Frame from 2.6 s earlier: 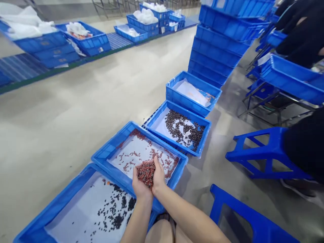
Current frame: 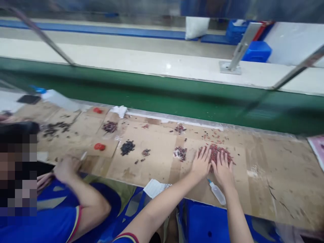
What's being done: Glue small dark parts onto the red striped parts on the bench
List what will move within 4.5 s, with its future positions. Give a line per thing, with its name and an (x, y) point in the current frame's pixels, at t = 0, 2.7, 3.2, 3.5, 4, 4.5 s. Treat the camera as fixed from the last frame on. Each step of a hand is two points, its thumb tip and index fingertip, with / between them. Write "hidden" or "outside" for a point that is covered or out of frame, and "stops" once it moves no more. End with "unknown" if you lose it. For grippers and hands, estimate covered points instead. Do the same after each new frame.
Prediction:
handful of red striped parts: (215, 155) hidden (210, 156) (210, 156) (208, 158) (207, 154)
handful of small dark parts: hidden hidden hidden hidden (165, 167) (183, 169)

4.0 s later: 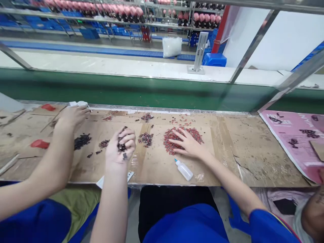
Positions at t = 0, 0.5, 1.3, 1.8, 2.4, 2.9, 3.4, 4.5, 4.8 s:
handful of red striped parts: (182, 140) (182, 139) (192, 136) stops
handful of small dark parts: (122, 144) (152, 151) (156, 145) (161, 145) (166, 146) (164, 150) (167, 149) (160, 148) (160, 148)
small glue bottle with teal tip: (184, 170) (184, 170) (184, 170) (184, 170) (184, 170) (184, 170) (184, 170) (185, 145) (196, 149)
left hand: (125, 126)/(117, 133) (155, 139)/(150, 144) (156, 137)/(156, 142) (162, 144)/(161, 147) (162, 144)/(164, 142) (156, 143)/(160, 140) (170, 147)/(171, 145) (167, 140)/(168, 141) (169, 154)/(170, 158)
right hand: (174, 150)/(169, 141) (179, 141)/(178, 129) (179, 141)/(175, 132) (169, 147)/(164, 136) (168, 141)/(168, 140) (164, 138)/(161, 137) (180, 161)/(180, 151) (184, 146)/(182, 148) (195, 153)/(193, 150)

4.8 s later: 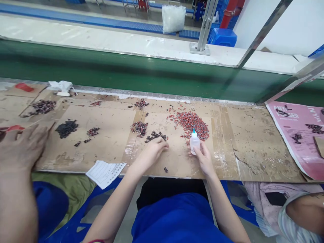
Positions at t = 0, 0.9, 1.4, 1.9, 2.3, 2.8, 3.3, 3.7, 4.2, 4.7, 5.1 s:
small glue bottle with teal tip: (194, 142) (206, 150) (201, 147) (206, 151) (199, 152) (194, 152) (191, 152) (191, 152) (191, 152) (205, 150) (216, 152)
left hand: (165, 146)/(167, 150) (166, 158)/(171, 157) (176, 159)/(176, 159) (174, 158)/(176, 155) (175, 156)/(177, 153) (172, 157)/(173, 152) (172, 157)/(174, 153) (172, 157)/(174, 154) (172, 157)/(174, 154) (173, 157)/(174, 154) (172, 157)/(174, 157)
right hand: (193, 146)/(192, 143) (206, 151)/(204, 150) (204, 146)/(200, 146) (209, 149)/(205, 147) (199, 150)/(198, 150) (192, 151)/(191, 153) (188, 151)/(188, 155) (188, 151)/(188, 155) (188, 152)/(187, 155) (205, 149)/(206, 150) (211, 149)/(216, 149)

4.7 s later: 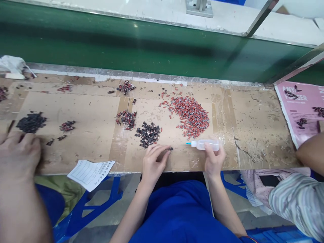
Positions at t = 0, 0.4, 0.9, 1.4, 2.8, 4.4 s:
small glue bottle with teal tip: (206, 144) (219, 146) (212, 151) stops
small dark part: (171, 148) (171, 150) (166, 147) (166, 146) (172, 158) (167, 160)
small red striped part: hidden hidden hidden (184, 133) (174, 157) (168, 159)
left hand: (169, 150)/(171, 148) (169, 151)/(171, 150) (162, 150)/(166, 147) (162, 149)/(164, 145) (170, 158)/(174, 158) (169, 160)/(167, 158)
right hand: (206, 142)/(207, 141) (213, 141)/(218, 141) (184, 132)/(185, 130) (185, 135)/(183, 137) (173, 160)/(171, 155) (169, 159)/(167, 160)

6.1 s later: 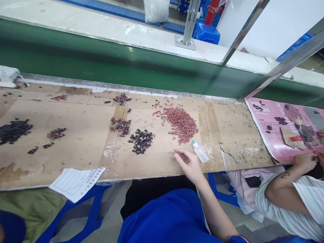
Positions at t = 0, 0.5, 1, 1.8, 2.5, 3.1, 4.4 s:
small glue bottle with teal tip: (200, 153) (200, 153) (200, 153) (200, 153) (202, 162) (220, 158) (206, 154)
small bunch of assembled dark and red parts: (56, 134) (56, 134) (57, 133) (58, 132) (224, 139) (228, 141) (228, 141)
right hand: (175, 155)/(171, 152) (176, 154)/(174, 150) (180, 151)/(179, 147) (163, 156)/(160, 154) (195, 161)/(197, 154) (220, 161)/(217, 158) (206, 152)/(203, 151)

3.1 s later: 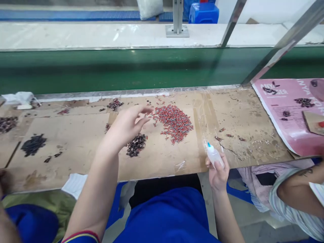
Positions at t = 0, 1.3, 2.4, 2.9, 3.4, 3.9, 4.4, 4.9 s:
small glue bottle with teal tip: (214, 156) (196, 151) (172, 150) (172, 150) (173, 150) (173, 145) (177, 148) (177, 148)
small dark part: hidden (163, 157) (161, 156) (161, 155) (161, 155) (157, 156) (149, 150) (150, 150)
small red striped part: hidden hidden hidden hidden hidden hidden (151, 132) (150, 149)
left hand: (151, 119)/(155, 113) (160, 156)/(165, 157) (159, 157)/(159, 154) (159, 157)/(159, 154) (159, 156)/(160, 154) (154, 156)/(157, 156) (146, 153)/(149, 150) (146, 153)/(148, 150)
right hand: (214, 159)/(213, 156) (197, 150)/(196, 149) (172, 150)/(174, 153) (173, 150)/(174, 152) (175, 149)/(176, 153) (172, 138)/(174, 133) (149, 133)/(149, 135) (147, 149)/(150, 149)

